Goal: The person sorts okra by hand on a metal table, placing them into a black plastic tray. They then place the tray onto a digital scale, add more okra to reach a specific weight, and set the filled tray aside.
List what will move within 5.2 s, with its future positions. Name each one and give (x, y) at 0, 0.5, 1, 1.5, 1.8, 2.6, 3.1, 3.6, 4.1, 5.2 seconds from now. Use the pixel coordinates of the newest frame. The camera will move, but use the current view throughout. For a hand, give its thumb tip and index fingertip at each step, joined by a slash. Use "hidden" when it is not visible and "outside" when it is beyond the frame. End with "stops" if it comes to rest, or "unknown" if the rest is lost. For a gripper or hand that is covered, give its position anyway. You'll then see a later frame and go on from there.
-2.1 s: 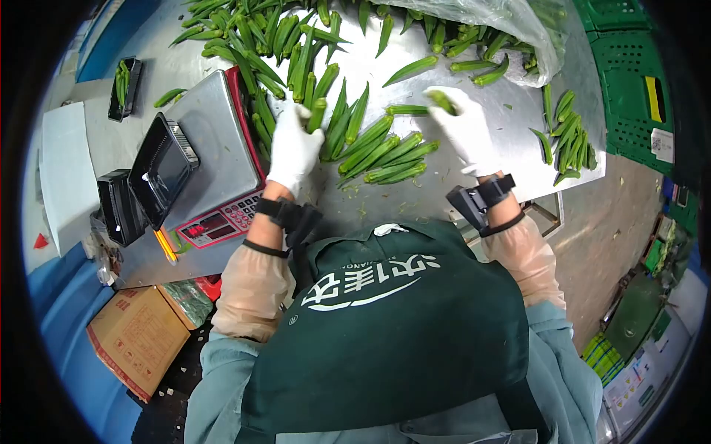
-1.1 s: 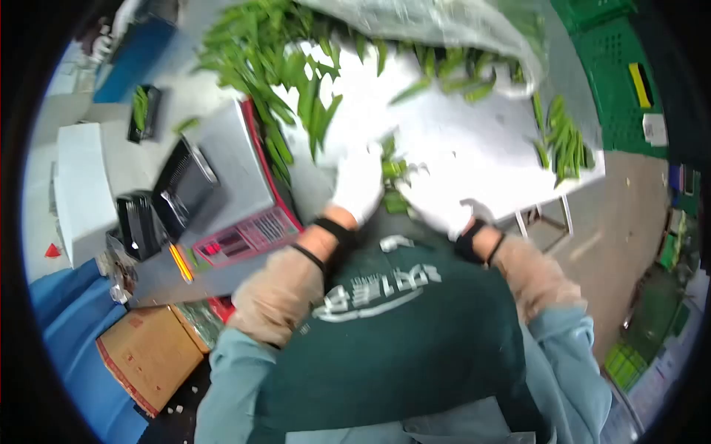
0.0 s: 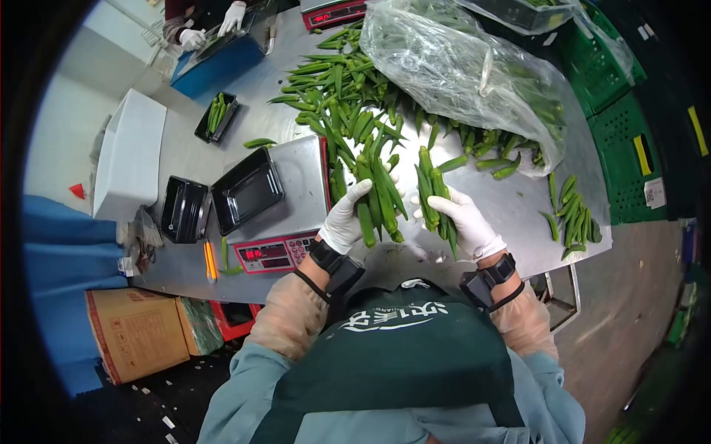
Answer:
black plastic tray: (247, 190) (247, 190) (247, 190) (247, 190) (247, 190) (247, 190) (248, 186) (229, 129) (226, 119) (226, 119)
black plastic tray: (184, 210) (184, 210) (184, 210) (184, 210) (184, 210) (184, 210) (184, 210) (184, 210) (184, 206) (251, 192)
bunch of green okra: (378, 198) (244, 170) (251, 198) (251, 198) (251, 198) (251, 198) (249, 190) (229, 129) (225, 117) (225, 117)
bunch of green okra: (434, 198) (429, 223) (390, 229) (246, 185) (240, 190) (240, 190) (240, 184) (225, 125) (205, 116) hidden
left hand: (366, 181)/(385, 168) (248, 184)/(242, 155) (194, 220)/(193, 209) (196, 254)/(196, 246) (195, 263)/(196, 256) (204, 224)/(211, 221) (216, 211)/(225, 213) (211, 151)/(217, 152) (171, 199)/(173, 196) (234, 221)/(234, 208)
right hand: (434, 198)/(421, 189) (422, 219)/(413, 215) (372, 233)/(370, 227) (234, 208)/(232, 190) (239, 183)/(236, 173) (361, 227)/(362, 226) (356, 223)/(357, 224) (363, 214)/(365, 216) (359, 216)/(360, 214) (396, 239)/(401, 234)

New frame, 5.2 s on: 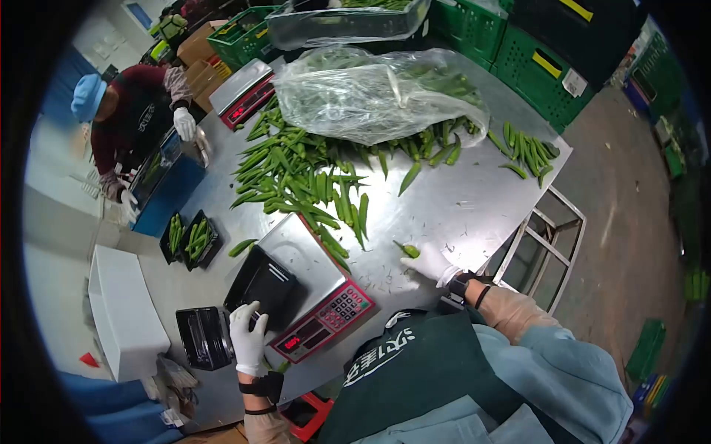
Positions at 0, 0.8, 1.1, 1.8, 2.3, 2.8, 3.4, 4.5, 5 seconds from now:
bunch of green okra: hidden hidden hidden (383, 263) (383, 263) (383, 263) (389, 252) (382, 245) (394, 244)
bunch of green okra: hidden hidden hidden (468, 198) (459, 191) (475, 189) (443, 199) (410, 201) (422, 181)
left hand: (263, 317)/(256, 306) (340, 175)/(320, 167) (403, 179)/(390, 156) (418, 275)/(419, 249) (395, 282)/(379, 262) (403, 287)/(398, 277) (392, 256)/(394, 239) (388, 249)/(382, 236) (391, 241)/(390, 232)
right hand: (404, 257)/(405, 252) (449, 134)/(448, 126) (431, 155)/(428, 146) (468, 196)/(458, 181) (455, 194)/(460, 184) (470, 195)/(476, 183) (446, 201)/(450, 193) (418, 206)/(417, 192) (426, 190)/(425, 176)

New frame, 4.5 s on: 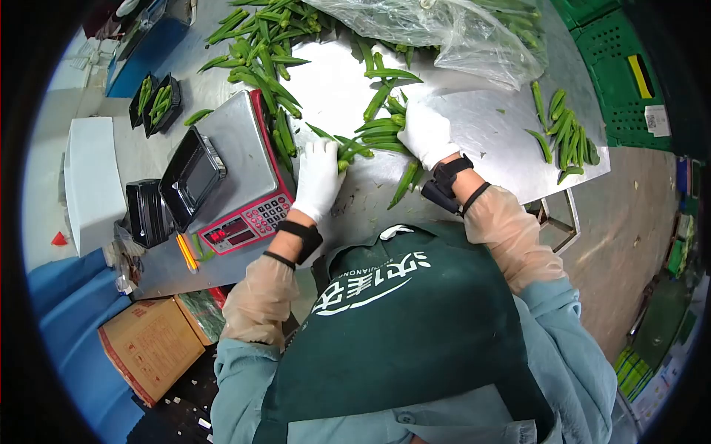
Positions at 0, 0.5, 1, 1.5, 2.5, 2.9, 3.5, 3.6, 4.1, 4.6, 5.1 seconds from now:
bunch of green okra: (347, 153) (360, 157) (337, 136) (365, 149) (177, 176) (182, 189) (182, 189) (182, 189) (182, 189) (182, 189) (204, 174)
bunch of green okra: (400, 114) (425, 98) (409, 98) (427, 118) (200, 164) (199, 189) (199, 189) (199, 189) (199, 189) (199, 189) (222, 178)
single okra pod: hidden hidden hidden hidden hidden (184, 189) (184, 189) (184, 189) (182, 183) (291, 209) (357, 216)
left hand: (342, 166)/(339, 149) (348, 158)/(352, 147) (346, 146)/(342, 132) (336, 119)/(369, 115) (171, 152)/(186, 137) (144, 165)/(158, 150) (147, 226)/(156, 220) (158, 222)/(167, 216) (180, 202)/(172, 203) (266, 240)/(256, 219) (177, 213)/(172, 210)
right hand: (404, 127)/(410, 110) (421, 113)/(429, 94) (418, 102)/(417, 100) (412, 118)/(408, 111) (182, 146)/(181, 150) (182, 157)/(194, 165) (397, 190)/(387, 188) (383, 190)/(373, 190) (374, 187)/(365, 186) (255, 196)/(257, 182) (329, 180)/(324, 178)

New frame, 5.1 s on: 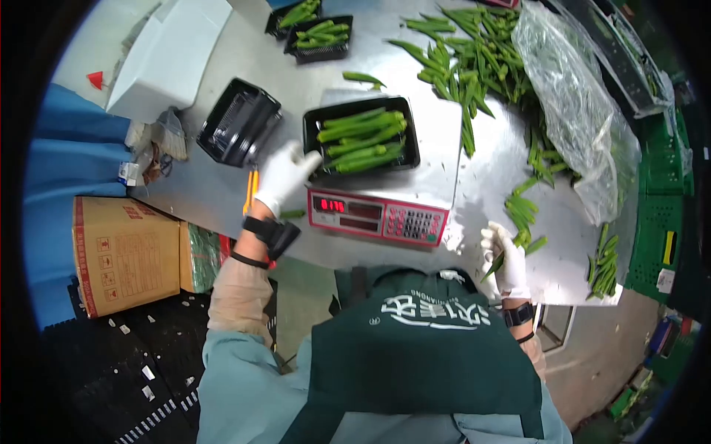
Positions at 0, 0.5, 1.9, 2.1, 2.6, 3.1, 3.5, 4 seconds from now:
black plastic tray: (361, 138) (330, 59) (308, 28) stops
black plastic tray: (239, 122) (239, 122) (340, 111) (372, 119) (363, 118) stops
bunch of green okra: (362, 140) (330, 59) (312, 27) stops
bunch of green okra: (367, 154) (338, 70) hidden hidden hidden hidden hidden hidden
single okra pod: (494, 265) (487, 250) (543, 251) (554, 258) (537, 244) (549, 233) hidden hidden
bunch of green okra: hidden hidden (519, 210) (519, 210) (519, 210) (527, 224) (512, 226) (494, 156)
left hand: (315, 155)/(302, 147) (286, 72)/(288, 75) (310, 130)/(308, 125) (354, 157)/(360, 146) (516, 216)/(534, 186) (524, 229)/(539, 213) (509, 233)/(516, 215) (509, 168)/(507, 155)
right hand: (502, 231)/(491, 225) (490, 210)/(482, 207) (569, 253)/(557, 232) (575, 260)/(565, 243) (531, 249)/(549, 247) (550, 234)/(551, 229) (530, 192)/(531, 181) (602, 250)/(605, 248)

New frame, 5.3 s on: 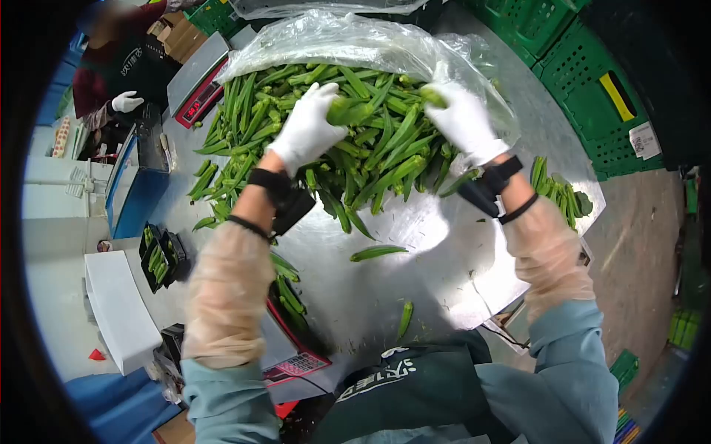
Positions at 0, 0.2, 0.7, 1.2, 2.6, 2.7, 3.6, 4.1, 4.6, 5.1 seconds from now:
bunch of green okra: (349, 111) hidden hidden hidden (327, 309) (341, 295) (330, 336) (321, 349) (310, 311) (318, 289)
bunch of green okra: hidden hidden hidden hidden hidden hidden (430, 289) (341, 237) (396, 269) (415, 292)
left hand: (336, 130)/(339, 106) (350, 176)/(356, 157) (346, 316)/(353, 305) (365, 337)/(366, 331) (340, 322)/(331, 316) (354, 306)/(343, 300) (333, 347)/(329, 324) (324, 357)/(321, 340) (318, 323)/(309, 315) (326, 304)/(312, 292)
right hand: (434, 104)/(430, 87) (415, 147)/(402, 124) (452, 230)/(426, 218) (468, 260)/(458, 238) (559, 204)/(563, 191) (512, 235)/(513, 223) (421, 306)/(416, 301) (341, 246)/(340, 240) (382, 293)/(385, 278) (404, 315)/(406, 301)

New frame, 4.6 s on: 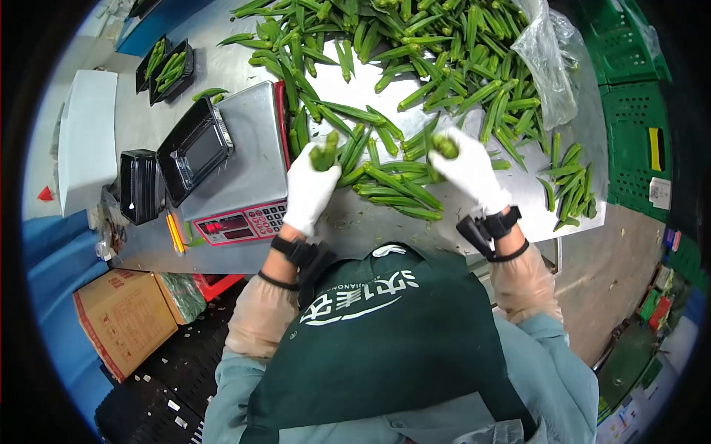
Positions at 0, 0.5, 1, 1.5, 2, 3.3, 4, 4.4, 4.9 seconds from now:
bunch of green okra: (325, 153) (343, 136) (355, 182) (306, 197) (316, 206) (351, 203) (204, 171) (186, 160) (186, 160)
bunch of green okra: (442, 147) (442, 186) (393, 192) (338, 197) (347, 212) (406, 209) (222, 177) (186, 180) (186, 180)
left hand: (337, 163)/(329, 152) (351, 150)/(341, 131) (329, 162)/(359, 157) (297, 208)/(309, 181) (310, 225)/(316, 200) (320, 188)/(356, 181) (165, 150)/(187, 159) (166, 133)/(183, 128) (223, 186)/(224, 167)
right hand: (432, 155)/(439, 143) (433, 195)/(438, 183) (393, 176)/(376, 168) (320, 201)/(315, 184) (325, 216)/(334, 201) (400, 198)/(392, 194) (211, 166)/(214, 155) (210, 144)/(212, 148) (467, 150)/(466, 145)

